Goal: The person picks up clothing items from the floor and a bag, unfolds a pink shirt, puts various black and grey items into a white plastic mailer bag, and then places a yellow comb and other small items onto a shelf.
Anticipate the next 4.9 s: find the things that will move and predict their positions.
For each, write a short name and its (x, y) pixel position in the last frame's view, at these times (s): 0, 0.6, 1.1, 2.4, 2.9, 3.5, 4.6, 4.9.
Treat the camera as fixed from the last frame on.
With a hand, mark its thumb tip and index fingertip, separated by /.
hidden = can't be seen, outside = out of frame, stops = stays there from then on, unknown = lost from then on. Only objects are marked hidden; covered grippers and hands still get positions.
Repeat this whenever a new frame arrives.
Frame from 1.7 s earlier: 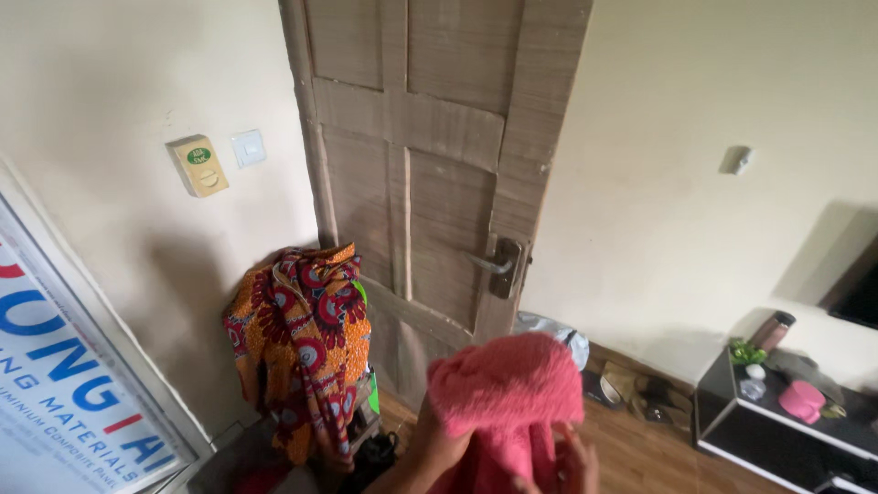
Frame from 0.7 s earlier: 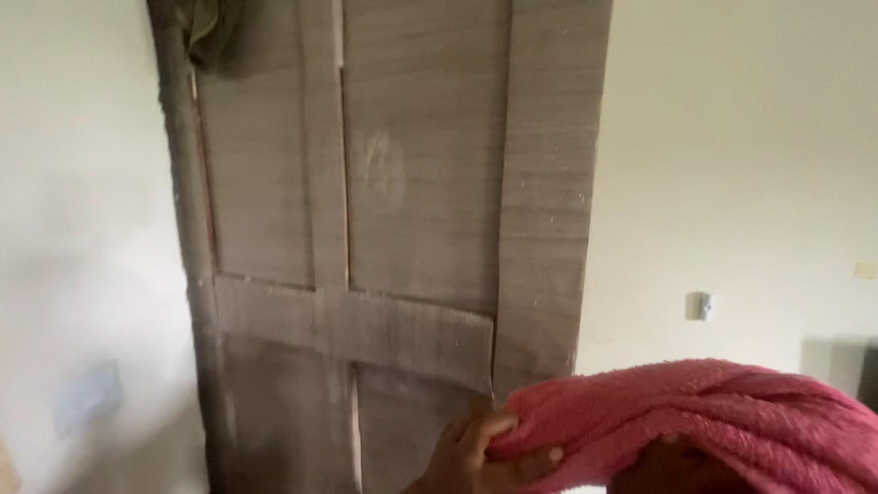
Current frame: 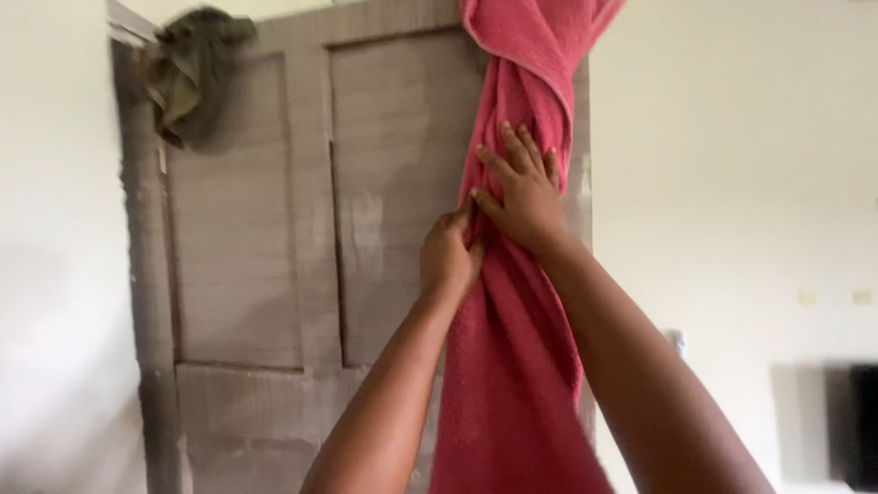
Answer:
pink towel: (519, 268) (546, 328) outside hidden hidden hidden hidden hidden
left hand: (480, 238)/(471, 191) outside/(554, 457) outside unknown
right hand: (473, 192)/(480, 144) outside/(577, 464) outside unknown

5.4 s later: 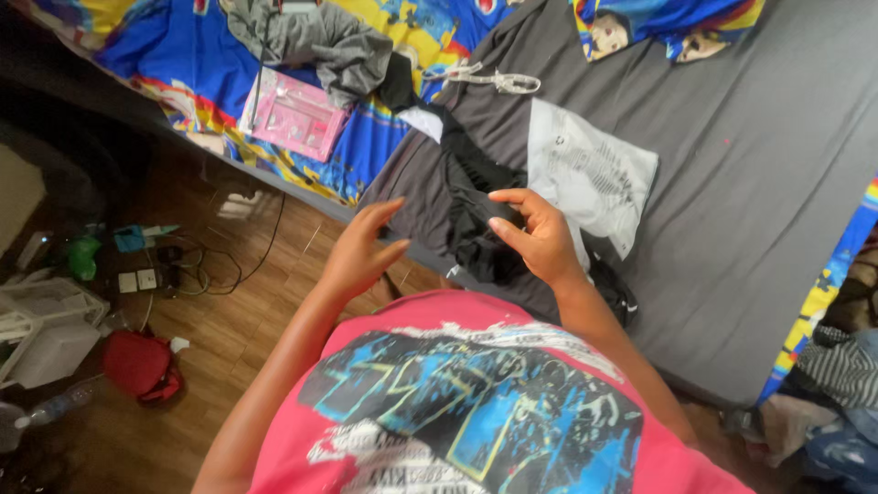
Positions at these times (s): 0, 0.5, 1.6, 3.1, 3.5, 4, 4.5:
plain black shorts: (487, 231) (534, 264) (499, 219) (488, 204) (276, 209) (372, 259) (404, 217)
left hand: (403, 246)/(398, 204) (460, 265)/(456, 248) (387, 273)/(374, 250) (399, 220)/(386, 209) (340, 239)/(317, 236) (408, 246)/(395, 232) (280, 248)/(261, 231)
right hand: (496, 227)/(494, 202) (608, 231)/(602, 222) (644, 221)/(661, 214) (615, 205)/(626, 201) (612, 218)/(618, 203) (436, 269)/(409, 235) (520, 259)/(537, 244)

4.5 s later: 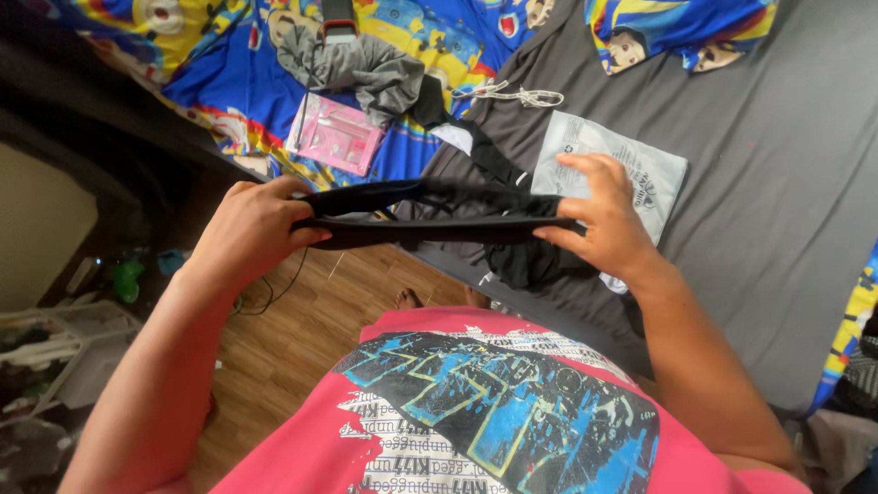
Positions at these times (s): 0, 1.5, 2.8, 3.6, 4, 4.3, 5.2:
plain black shorts: (432, 220) (525, 272) (604, 211) (526, 213) (553, 213) (666, 215) (664, 197)
white plastic mailer bag: (613, 176) (613, 176) (613, 176) (604, 76) (592, 85) (592, 105) (606, 100)
left hand: (328, 238)/(309, 224) (455, 240)/(458, 189) (534, 193)/(522, 164) (559, 148)/(548, 124) (547, 156)/(542, 169) (556, 171)/(551, 173) (552, 173)/(542, 159)
right hand: (548, 237)/(563, 222) (534, 266)/(546, 252) (619, 210)/(615, 197) (536, 227)/(532, 200) (568, 228)/(568, 207) (685, 216)/(686, 189) (684, 189)/(650, 185)

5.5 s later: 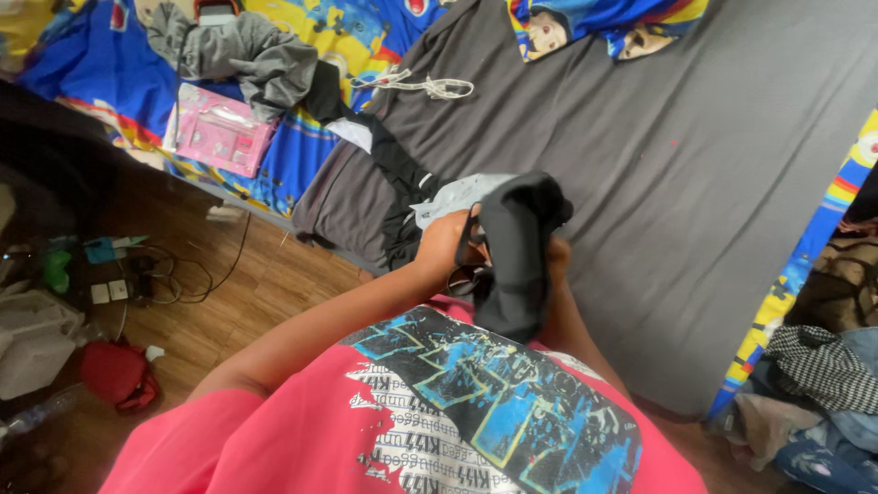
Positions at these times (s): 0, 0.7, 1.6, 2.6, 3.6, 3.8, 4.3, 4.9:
plain black shorts: (519, 250) (491, 259) (534, 258) hidden hidden hidden hidden hidden
white plastic mailer bag: (460, 200) (453, 163) (494, 232) (431, 233) stops
grey drawstring shorts: (236, 55) (236, 55) (236, 55) (288, 116) (421, 160) (409, 168) (445, 235) (384, 179)
left hand: (487, 231)/(491, 222) (481, 226)/(491, 196) (439, 218)/(444, 207) (466, 242)/(460, 252) (427, 189)/(447, 166) (381, 146)/(402, 114) (450, 216)/(441, 155) (346, 103)/(381, 95)
right hand: (547, 229)/(512, 228) (513, 222)/(505, 207) (581, 243)/(566, 237) (532, 226)/(507, 223) (538, 203)/(536, 186) (617, 201)/(618, 193) (560, 201)/(558, 192) (598, 257)/(594, 246)

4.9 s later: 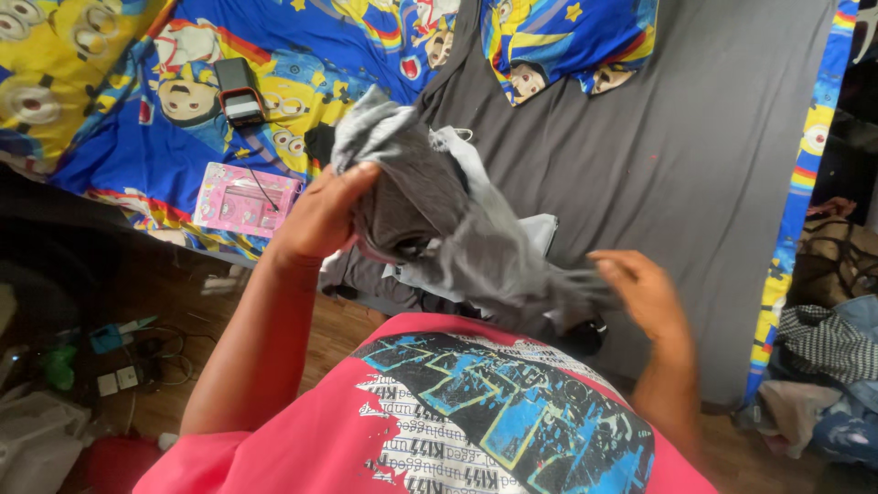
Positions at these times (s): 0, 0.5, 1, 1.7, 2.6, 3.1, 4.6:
grey drawstring shorts: (446, 213) (432, 195) (453, 225) (481, 178) (515, 190) (532, 192) (536, 208)
left hand: (368, 167)/(395, 157) (350, 122)/(407, 128) (392, 188)/(411, 153) (396, 148)/(404, 106) (396, 64)/(422, 57) (405, 136)/(452, 142) (469, 232)/(485, 227)
right hand: (603, 266)/(596, 258) (522, 207)/(508, 190) (534, 209)/(537, 175) (580, 188)/(580, 164) (711, 176)/(686, 184) (704, 145)/(674, 152) (584, 233)/(547, 213)

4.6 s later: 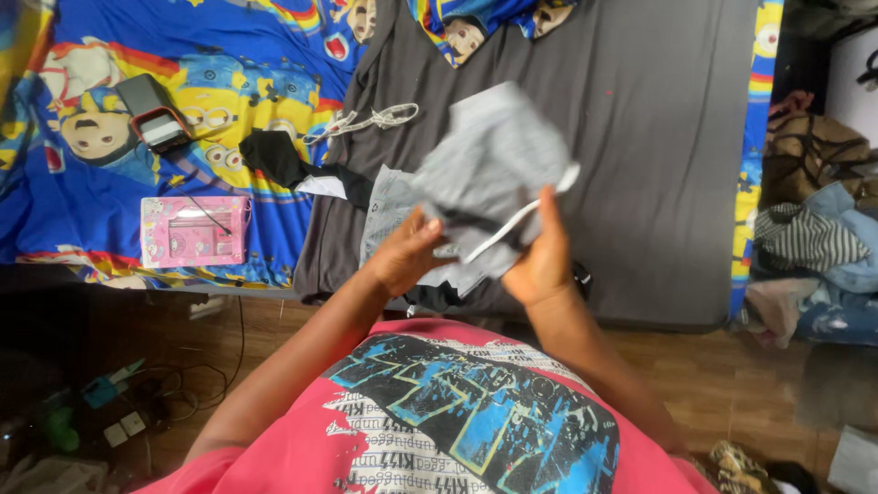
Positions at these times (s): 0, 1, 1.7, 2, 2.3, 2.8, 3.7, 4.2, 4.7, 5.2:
white plastic mailer bag: (395, 220) (440, 188) (408, 185) (424, 177) (438, 166) (416, 179) (380, 95) stops
grey drawstring shorts: (497, 178) (680, 256) (487, 220) (488, 223) (487, 191) (457, 204) hidden hidden hidden hidden
black garment with white stripes and panels: (446, 295) (446, 295) (446, 295) (446, 295) (446, 295) (446, 295) (484, 192) (549, 187) (506, 191) (527, 199)
left hand: (436, 218)/(452, 208) (500, 210)/(502, 197) (449, 217)/(448, 193) (467, 205)/(465, 189) (489, 202)/(485, 180) (467, 194)/(462, 172) (386, 114)/(365, 78) (404, 260)/(395, 230) (402, 277)/(393, 262) (420, 284)/(412, 259)
right hand: (550, 192)/(511, 180) (726, 276)/(711, 246) (502, 189)/(481, 194) (484, 186)/(472, 187) (487, 178)/(481, 165) (455, 197)/(443, 188) (531, 180)/(528, 192) (696, 160)/(680, 154) (495, 243)/(514, 206) (510, 240)/(514, 231)

